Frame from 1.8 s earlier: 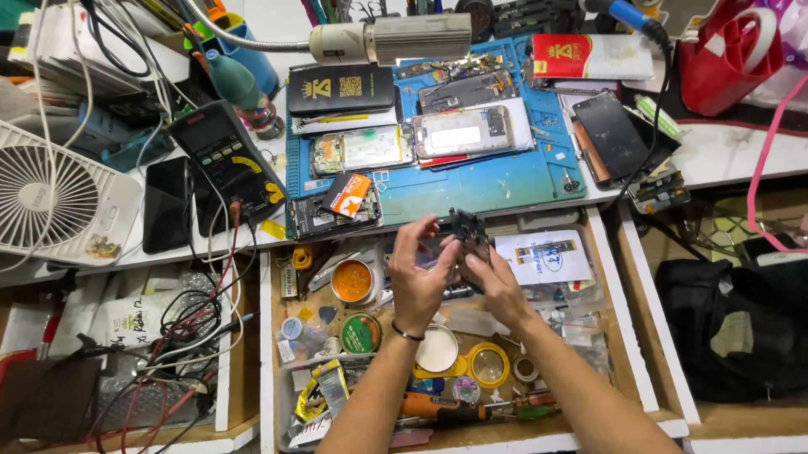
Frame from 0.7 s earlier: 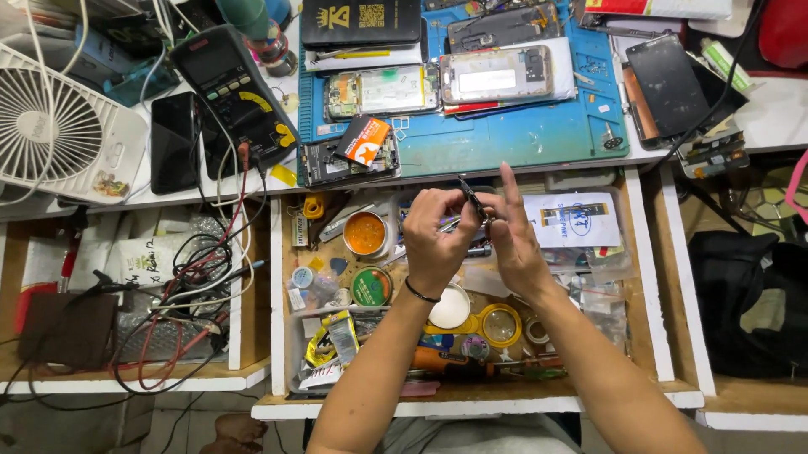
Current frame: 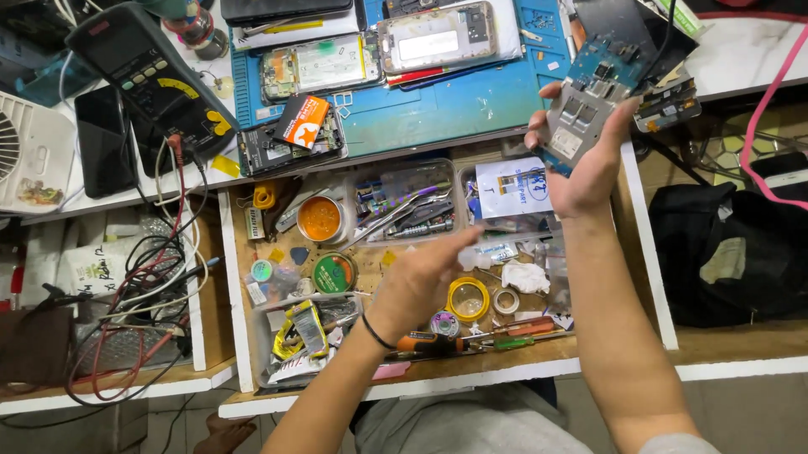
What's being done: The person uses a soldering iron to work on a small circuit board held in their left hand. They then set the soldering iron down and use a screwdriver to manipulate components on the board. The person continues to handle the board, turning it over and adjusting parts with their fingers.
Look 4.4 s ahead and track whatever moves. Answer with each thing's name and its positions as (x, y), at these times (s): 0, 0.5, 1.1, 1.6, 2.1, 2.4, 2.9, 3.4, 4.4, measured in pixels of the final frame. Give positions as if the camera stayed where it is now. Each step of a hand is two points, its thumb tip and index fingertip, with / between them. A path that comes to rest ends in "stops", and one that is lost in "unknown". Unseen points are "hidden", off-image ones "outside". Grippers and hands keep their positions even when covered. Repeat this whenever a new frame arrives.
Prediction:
blue phone circuit board with metal shields: (588, 107) (600, 111) (537, 134) (545, 143) (543, 135) (531, 140) (544, 141) (556, 133) (549, 133)
left hand: (452, 268)/(476, 233) (530, 331)/(517, 326) (482, 329)/(492, 345) (473, 327)/(455, 354) outside outside outside outside outside
right hand: (635, 104)/(557, 93) (651, 107)/(571, 96) (580, 117)/(508, 125) (591, 115)/(520, 119) (583, 123)/(512, 128) (564, 130)/(499, 137) (574, 139)/(548, 103) (588, 132)/(557, 100) (581, 132)/(525, 124)

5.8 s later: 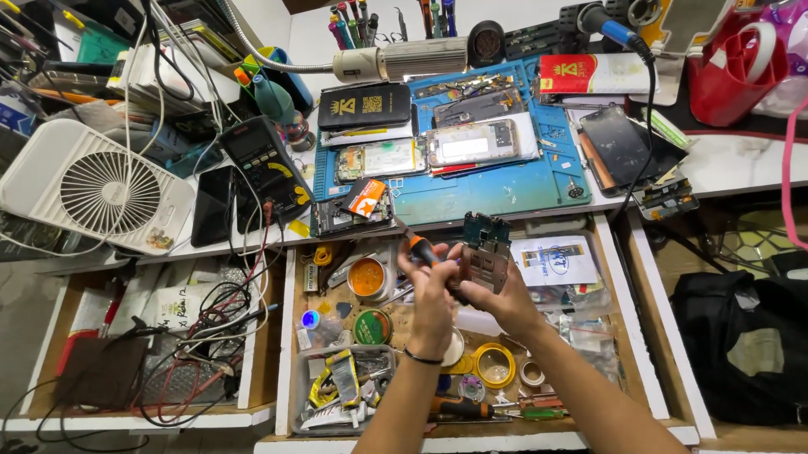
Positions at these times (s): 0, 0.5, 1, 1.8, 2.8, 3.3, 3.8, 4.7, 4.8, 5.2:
blue phone circuit board with metal shields: (485, 252) (484, 253) (482, 253) (499, 245) (532, 234) (539, 232) (537, 231) (525, 226) (514, 232) (498, 239)
pliers with orange and black handles: (429, 256) (452, 284) (450, 279) (309, 232) (211, 1) (253, 39) (255, 52) stops
small orange-handled flush cutters: hidden hidden hidden hidden hidden hidden hidden (106, 54) (146, 124) (452, 241)
left hand: (456, 265)/(407, 245) (465, 320)/(460, 290) (452, 330)/(454, 300) (320, 244)/(320, 222) (226, 4)/outside (259, 38)/(235, 41) (258, 69)/(237, 64) (36, 21)/(55, 23) (86, 83)/(119, 111) (457, 250)/(438, 221)
right hand: (452, 285)/(458, 253) (475, 270)/(492, 207) (472, 272)/(498, 214) (490, 261)/(514, 203) (516, 247)/(542, 195) (523, 244)/(547, 193) (522, 240)/(546, 191) (507, 243)/(491, 230) (496, 247)/(481, 234) (462, 266)/(463, 246)

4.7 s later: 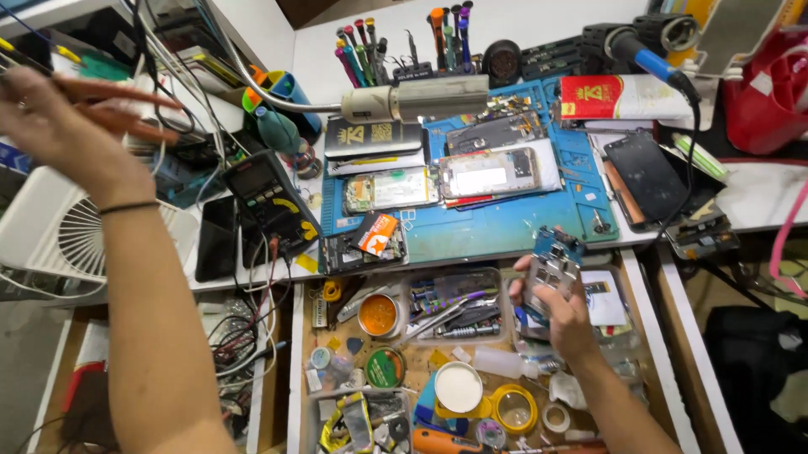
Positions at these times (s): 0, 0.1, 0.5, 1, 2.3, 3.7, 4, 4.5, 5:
blue phone circuit board with metal shields: (553, 271) (542, 280) (524, 286) (531, 280) (518, 286) (505, 314) (512, 304) (518, 287) (520, 296)
small orange-handled flush cutters: (101, 106) (145, 188) (474, 286) (424, 269) (476, 300) (434, 272) (427, 287) (474, 299) (471, 298)
left hand: (23, 80)/(45, 76) (76, 156)/(116, 173) (480, 299)/(458, 263) (434, 298)/(444, 273) (460, 356)/(478, 307) (425, 312)/(452, 285) (409, 330)/(437, 290) (464, 360)/(483, 303) (464, 347)/(486, 299)
right hand: (533, 289)/(515, 274) (523, 297)/(506, 281) (486, 316)/(485, 292) (507, 287)/(497, 278) (509, 305)/(523, 248) (525, 321)/(493, 260) (517, 311)/(477, 282) (507, 324)/(498, 277) (510, 330)/(495, 281)

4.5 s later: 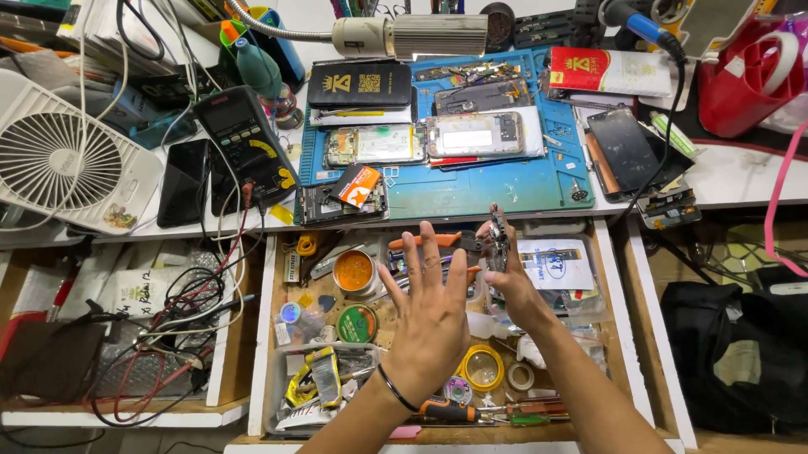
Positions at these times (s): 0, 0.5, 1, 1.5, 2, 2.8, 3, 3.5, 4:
blue phone circuit board with metal shields: (497, 243) (500, 250) (488, 251) (490, 252) (486, 250) (493, 260) (498, 261) (493, 263) (484, 265)
small orange-handled flush cutters: (454, 251) (455, 248) (449, 246) (451, 246) (450, 242) (431, 249) (445, 278) stops
left hand: (440, 311)/(464, 254) (442, 298)/(468, 249) (456, 284)/(466, 248) (447, 280)/(450, 264) (445, 272)/(448, 263) (406, 306)/(440, 257) (448, 320)/(444, 284) (464, 330)/(459, 260) (447, 320)/(462, 283)
right hand: (485, 279)/(478, 233) (489, 281)/(476, 237) (479, 283)/(469, 230) (472, 274)/(464, 239) (471, 268)/(476, 214) (498, 266)/(472, 221) (494, 271)/(475, 221) (483, 268)/(457, 239) (470, 266)/(457, 232)

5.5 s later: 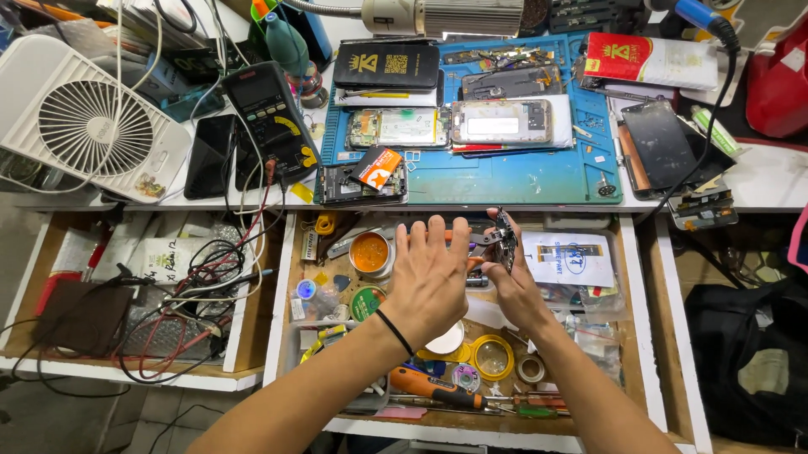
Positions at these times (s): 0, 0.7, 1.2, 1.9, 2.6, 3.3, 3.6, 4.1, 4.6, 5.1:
blue phone circuit board with metal shields: (504, 242) (574, 226) (570, 228) (556, 230) (539, 238) (529, 245) (533, 244) (538, 248) (534, 248) (529, 247)
small orange-handled flush cutters: (472, 250) (454, 258) (523, 328) stops
metal tweezers: hidden hidden hidden hidden (449, 235) (518, 233) (520, 235) (513, 244) (511, 241) (508, 237)
left hand: (467, 266)/(461, 225) (437, 284)/(461, 256) (456, 274)/(462, 263) (454, 252)/(455, 258) (443, 226)/(444, 224) (516, 244)/(523, 259) (521, 247)/(523, 261) (524, 250)/(520, 255) (518, 246)/(515, 249) (514, 244)/(512, 252)
right hand: (483, 263)/(488, 207) (576, 222)/(547, 204) (617, 210)/(547, 182) (605, 209)/(534, 187) (582, 218)/(517, 196) (569, 237)/(507, 204) (568, 240)/(511, 206) (582, 241)/(524, 210) (567, 240)/(518, 204) (566, 237)/(536, 192)

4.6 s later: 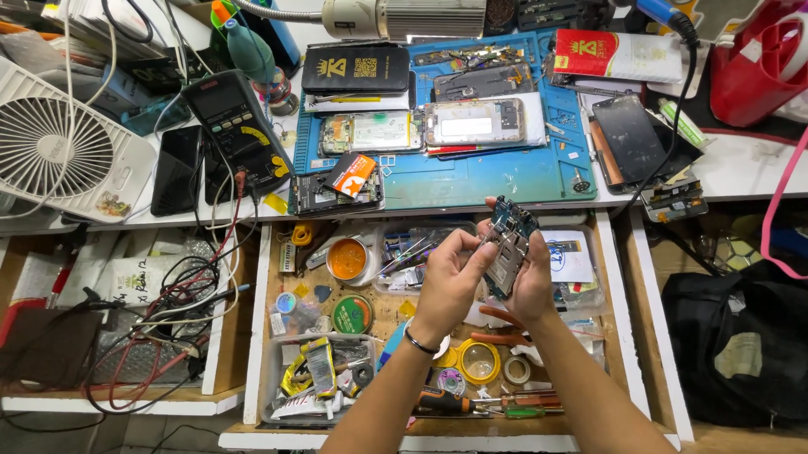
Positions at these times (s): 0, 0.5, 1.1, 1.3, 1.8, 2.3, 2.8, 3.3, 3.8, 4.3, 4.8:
right hand: (539, 238)/(490, 204) (538, 234)/(507, 190) (535, 233)/(507, 188) (532, 232)/(503, 190) (544, 239)/(513, 191) (538, 240)/(503, 196) (506, 247)/(499, 197) (502, 243)/(489, 201) (498, 247)/(483, 213) (501, 244)/(484, 209) (501, 247)/(495, 201)

